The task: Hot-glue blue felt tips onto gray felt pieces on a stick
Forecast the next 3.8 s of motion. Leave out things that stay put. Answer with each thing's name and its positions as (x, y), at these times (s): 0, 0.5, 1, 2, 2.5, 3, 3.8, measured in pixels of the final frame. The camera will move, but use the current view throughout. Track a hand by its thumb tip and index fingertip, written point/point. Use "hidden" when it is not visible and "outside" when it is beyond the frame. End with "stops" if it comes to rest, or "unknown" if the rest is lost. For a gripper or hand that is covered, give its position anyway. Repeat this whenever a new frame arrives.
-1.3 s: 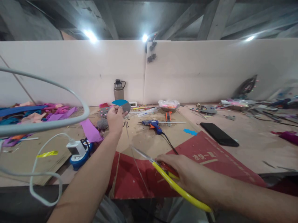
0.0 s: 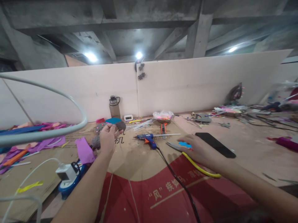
gray felt piece with blue tip: (116, 123) (126, 126) (130, 129) (141, 134) (127, 130) (125, 128) (120, 129)
thin gray stick: (129, 180) (132, 172) (136, 172) (138, 176) (132, 181) (133, 182) (137, 183)
left hand: (116, 125)/(114, 127) (126, 129)/(125, 130) (130, 131)/(129, 131) (139, 137)/(140, 137) (127, 130)/(126, 131) (126, 129)/(125, 129) (122, 129)/(119, 132)

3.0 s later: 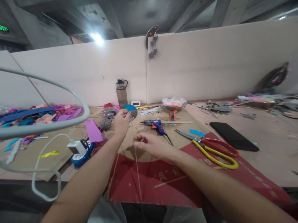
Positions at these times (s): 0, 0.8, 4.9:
gray felt piece with blue tip: (131, 110) (125, 111) (125, 108)
left hand: (131, 111)/(131, 112) (127, 111)/(125, 114) (125, 109)/(125, 109)
right hand: (135, 144)/(134, 143) (142, 138)/(143, 144) (190, 146)/(185, 138)

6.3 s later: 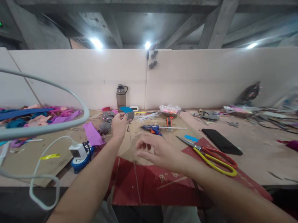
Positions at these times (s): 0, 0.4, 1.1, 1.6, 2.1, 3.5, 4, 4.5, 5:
gray felt piece with blue tip: (127, 112) (140, 115) (126, 112) (130, 111) (129, 113) (134, 116) (134, 116) (123, 111) (151, 127)
blue hot glue gun: (153, 129) (153, 129) (150, 127) (152, 124) (158, 112) (154, 116) (154, 117) (152, 125) (153, 139)
thin gray stick: (135, 166) (138, 163) (129, 162) (131, 163) (131, 162) (133, 163) (133, 163) (128, 165) (137, 168)
long translucent glue stick: hidden hidden hidden hidden (198, 108) (191, 114) (189, 115) (184, 125) (184, 133)
left hand: (128, 113)/(127, 114) (137, 119)/(138, 118) (127, 112)/(125, 113) (131, 113)/(129, 114) (131, 114)/(129, 115) (134, 117)/(133, 118) (135, 117)/(134, 118) (125, 113)/(123, 113) (150, 126)/(148, 128)
right hand: (141, 147)/(144, 148) (140, 128)/(139, 131) (150, 128)/(153, 129) (157, 128)/(157, 125) (158, 121)/(159, 115) (151, 124)/(149, 121) (150, 125)/(148, 120) (149, 128)/(148, 130) (163, 132)/(161, 132)

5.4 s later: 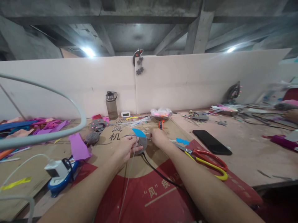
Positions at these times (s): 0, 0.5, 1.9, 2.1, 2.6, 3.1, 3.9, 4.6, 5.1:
gray felt piece with blue tip: (141, 139) (137, 135) (120, 123) (121, 124) (122, 124) (122, 124) (122, 123) stops
blue hot glue gun: (141, 148) (141, 148) (140, 125) (140, 126) (140, 126) (139, 126) (140, 126) (141, 124) (142, 124)
thin gray stick: (127, 185) (125, 182) (119, 177) (119, 177) (120, 177) (120, 176) (120, 176) (118, 175) (118, 175)
long translucent glue stick: (171, 141) (171, 141) (178, 125) (179, 125) (180, 125) (180, 126) (181, 126) (182, 127) (183, 127)
left hand: (139, 138)/(139, 139) (137, 133)/(134, 137) (121, 123)/(120, 125) (121, 124)/(121, 125) (122, 125)/(123, 125) (123, 125)/(122, 126) (121, 124)/(122, 124) (120, 123)/(120, 123) (119, 123)/(120, 122)
right hand: (153, 137)/(152, 137) (146, 133)/(146, 133) (137, 133)/(135, 131) (136, 133)/(135, 131) (137, 134)/(135, 131) (137, 134)/(135, 130) (138, 133)/(136, 129) stops

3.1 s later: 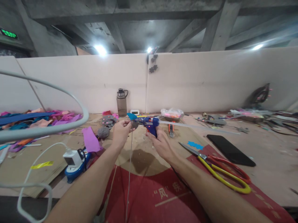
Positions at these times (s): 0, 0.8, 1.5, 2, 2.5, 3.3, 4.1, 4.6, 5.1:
gray felt piece with blue tip: (133, 120) (133, 120) (131, 119) (131, 118) (130, 117) (133, 117) (140, 121) (139, 120) (143, 124)
blue hot glue gun: (151, 124) (152, 124) (153, 122) (154, 122) (154, 122) (152, 133) (166, 133) stops
thin gray stick: (129, 172) (129, 172) (128, 170) (128, 170) (128, 168) (129, 169) (131, 173) (144, 175) (150, 176)
long translucent glue stick: (198, 127) (199, 128) (200, 128) (201, 128) (201, 128) (186, 135) (191, 135) stops
left hand: (134, 122)/(133, 123) (132, 120)/(132, 121) (131, 120)/(131, 119) (131, 119)/(131, 119) (130, 119)/(130, 119) (133, 121)/(133, 119) (138, 125)/(139, 123) (136, 124)/(137, 122) (142, 125)/(140, 126)
right hand: (148, 132)/(147, 127) (150, 131)/(148, 127) (150, 130)/(149, 125) (151, 129)/(149, 126) (152, 128)/(151, 123) (152, 128)/(157, 133) (143, 132)/(147, 132) (143, 132)/(147, 134) (152, 126)/(152, 126)

